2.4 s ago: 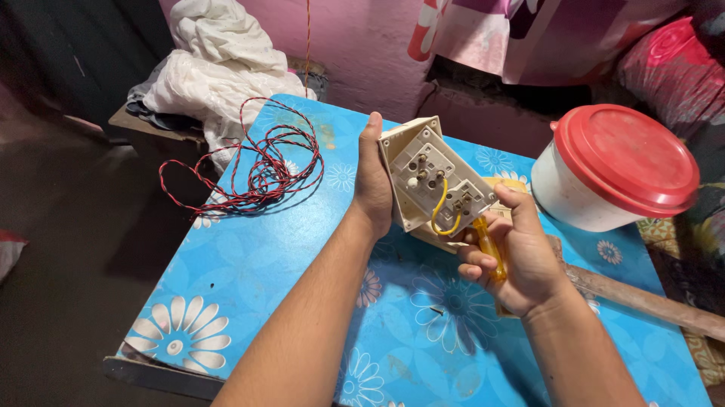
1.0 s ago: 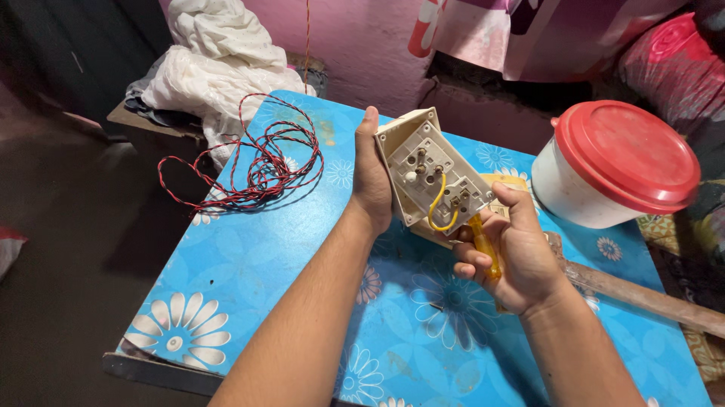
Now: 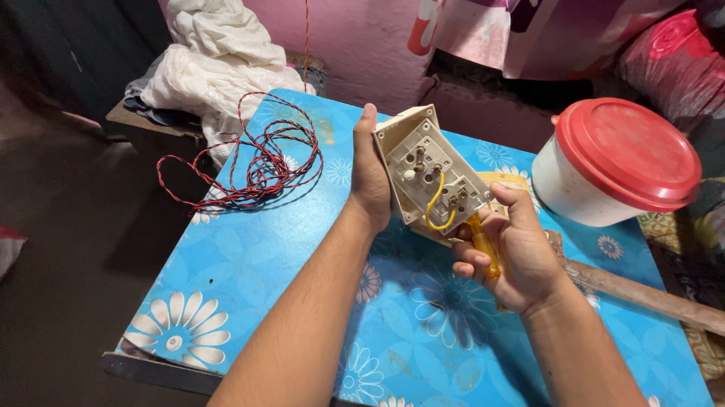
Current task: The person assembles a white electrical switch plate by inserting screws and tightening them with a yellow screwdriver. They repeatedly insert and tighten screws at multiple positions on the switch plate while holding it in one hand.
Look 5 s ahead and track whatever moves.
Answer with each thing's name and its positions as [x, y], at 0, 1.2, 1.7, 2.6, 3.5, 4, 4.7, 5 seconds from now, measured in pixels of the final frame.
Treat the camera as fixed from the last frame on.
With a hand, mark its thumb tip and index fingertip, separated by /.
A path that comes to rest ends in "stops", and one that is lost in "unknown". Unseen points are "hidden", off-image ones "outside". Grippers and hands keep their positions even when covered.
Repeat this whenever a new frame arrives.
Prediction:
white switch and socket plate: [437, 181] [439, 182] [468, 164] [448, 163] [438, 167] [429, 161] [435, 170] [441, 175]
cream plastic back box: [408, 150] [408, 148] [395, 150] [414, 172] [410, 175] [401, 172] [404, 178] [407, 181]
yellow screwdriver: [480, 240] [479, 244] [482, 238] [490, 200] [475, 203] [478, 209] [496, 204] [493, 208]
left hand: [367, 108]/[430, 123] [365, 107]/[427, 124] [340, 102]/[413, 113] [399, 112]/[460, 133] [400, 123]/[454, 135] [384, 114]/[447, 128] [392, 124]/[459, 135] [403, 121]/[460, 132]
right hand: [496, 187]/[437, 204] [500, 187]/[436, 208] [524, 205]/[457, 192] [436, 228]/[471, 171] [429, 234]/[461, 166] [434, 216]/[450, 183] [461, 197]/[460, 192] [447, 208]/[462, 201]

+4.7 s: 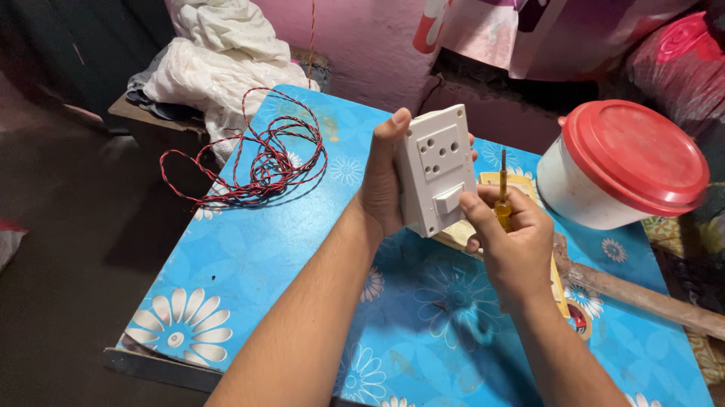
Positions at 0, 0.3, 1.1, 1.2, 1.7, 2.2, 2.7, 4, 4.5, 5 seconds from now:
white switch and socket plate: [442, 170] [447, 175] [459, 173] [462, 172] [449, 167] [447, 167] [442, 169] [448, 168] [451, 171] [445, 172]
cream plastic back box: [410, 177] [413, 181] [425, 174] [428, 174] [425, 162] [426, 157] [422, 153] [430, 157] stops
yellow screwdriver: [503, 206] [500, 209] [486, 212] [489, 212] [470, 213] [467, 224] [459, 227] stops
left hand: [400, 122]/[467, 135] [411, 119]/[468, 131] [411, 123]/[474, 119] [411, 123]/[475, 116] [398, 120]/[461, 130] [378, 122]/[449, 126] [379, 118]/[446, 124] [399, 120]/[456, 125] [405, 124]/[463, 130] [401, 120]/[468, 131]
right hand: [467, 198]/[466, 192] [453, 209]/[468, 202] [424, 226]/[480, 189] [428, 223]/[482, 187] [425, 221]/[481, 169] [427, 222]/[485, 170] [425, 224]/[483, 168] [426, 222]/[488, 162] stops

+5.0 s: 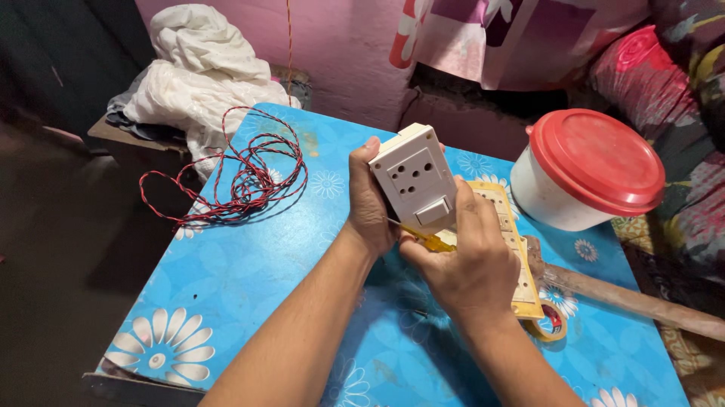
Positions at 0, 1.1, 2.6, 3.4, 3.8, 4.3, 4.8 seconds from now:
white switch and socket plate: [416, 184] [449, 172] [393, 138] [382, 137] [410, 154] [430, 168] [422, 163]
cream plastic back box: [402, 173] [425, 162] [367, 131] [359, 133] [390, 147] [414, 163] [427, 178]
yellow screwdriver: [428, 240] [448, 228] [392, 297] stops
small metal screw: hidden hidden hidden hidden [469, 198] [500, 193] [518, 193]
left hand: [371, 138]/[436, 145] [418, 148]/[445, 142] [392, 133]/[371, 115] [380, 130]/[359, 116] [411, 145]/[393, 127] [432, 159]/[419, 138] [425, 155]/[410, 139]
right hand: [403, 237]/[457, 175] [428, 230]/[484, 169] [384, 273]/[376, 258] [445, 214]/[445, 205] [476, 199]/[485, 189] [522, 184]/[536, 176] [531, 192]/[539, 185]

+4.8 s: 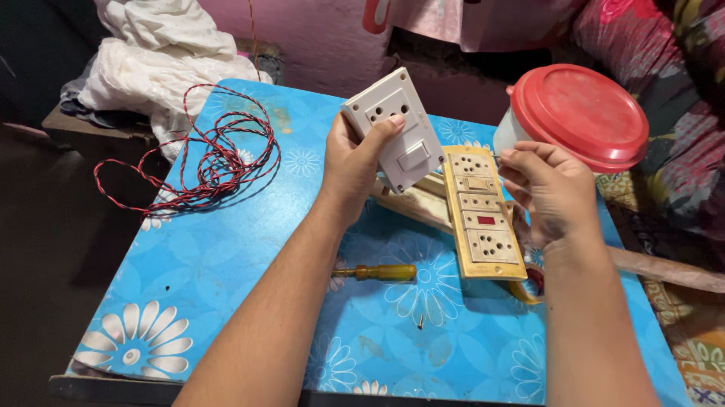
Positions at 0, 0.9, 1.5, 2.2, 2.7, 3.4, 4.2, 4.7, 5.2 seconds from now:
white switch and socket plate: [395, 129] [453, 189] [450, 191] [449, 195] [448, 199] [449, 202] [458, 205] [449, 208] [452, 210]
cream plastic back box: [401, 145] [427, 172] [427, 171] [426, 172] [428, 173] [425, 178] [424, 202] stops
small metal screw: [498, 156] [442, 154] [445, 155] [439, 156] hidden hidden [456, 150] hidden hidden
left hand: [396, 119]/[382, 105] [459, 175]/[445, 148] [462, 179]/[442, 155] [462, 181]/[440, 158] [467, 187]/[433, 164] [459, 193]/[442, 168] [435, 148]/[467, 168] [437, 153]/[471, 169] [440, 156]/[465, 156]
right hand: [511, 153]/[520, 145] [451, 165]/[482, 148] [452, 163]/[481, 158] [443, 165]/[474, 151] [451, 166]/[493, 160] [447, 163]/[456, 146] [464, 158]/[464, 151] [460, 161]/[461, 152] [465, 160]/[468, 157]

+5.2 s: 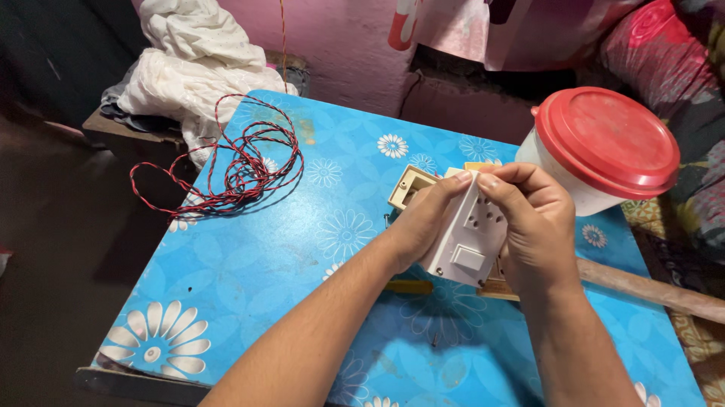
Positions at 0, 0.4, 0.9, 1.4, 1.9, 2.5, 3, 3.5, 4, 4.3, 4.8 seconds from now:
white switch and socket plate: [473, 228] [475, 226] [398, 148] [374, 143] [431, 183] [442, 193] [442, 194] [442, 195] [449, 202] stops
cream plastic back box: [442, 223] [444, 222] hidden hidden hidden hidden [413, 196] [413, 198] [420, 199] stops
yellow screwdriver: [399, 286] [399, 286] [399, 286] [436, 269] [520, 140] [510, 159] [506, 161] [508, 161] [529, 158] [527, 167] [524, 163]
small metal screw: hidden hidden [363, 105] [337, 101] [411, 137] [435, 143] [436, 144] [437, 144] [447, 154] [449, 151] [443, 148]
left hand: [464, 174]/[488, 175] [465, 170]/[496, 171] [344, 99]/[417, 115] [318, 102]/[393, 109] [394, 128]/[451, 142] [419, 132]/[462, 154] [420, 136]/[457, 158] [422, 137]/[460, 159] [432, 145]/[460, 158] [432, 143]/[460, 154] [426, 139]/[461, 159]
right hand: [490, 180]/[492, 177] [493, 177]/[495, 173] [479, 196]/[482, 187] [439, 284]/[435, 267] [514, 137]/[558, 114] [500, 161]/[545, 148] [497, 166]/[540, 144] [497, 165]/[540, 141] [508, 169]/[598, 149] [502, 172]/[589, 164] [506, 164]/[560, 155]

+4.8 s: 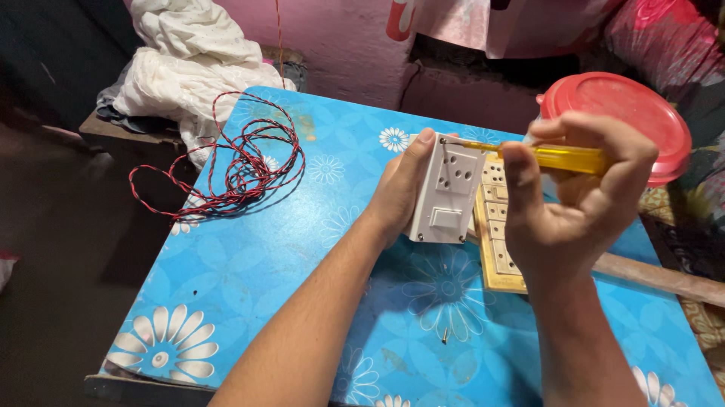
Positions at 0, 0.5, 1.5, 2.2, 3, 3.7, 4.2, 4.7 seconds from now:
white switch and socket plate: [451, 190] [453, 195] [449, 192] [447, 190] [445, 181] [450, 174] stops
cream plastic back box: [421, 190] [423, 193] [419, 190] [417, 190] [414, 180] stops
yellow screwdriver: [529, 153] [539, 151] [525, 158] [521, 153] [519, 156] [490, 111] [494, 120] [503, 115]
small metal screw: [444, 140] [450, 146] [445, 142] [441, 139] [436, 131] [436, 123] stops
left hand: [427, 131]/[463, 150] [434, 139]/[463, 147] [427, 135]/[454, 148] [423, 136]/[453, 153] [420, 124]/[454, 141] [418, 121]/[457, 138] [411, 118]/[456, 138] [411, 121]/[455, 136]
right hand: [511, 155]/[568, 144] [527, 150]/[582, 135] [503, 151]/[554, 151] [512, 159]/[552, 143] [495, 153]/[533, 152] [503, 128]/[538, 102] [516, 129]/[535, 108] [477, 135]/[521, 92]

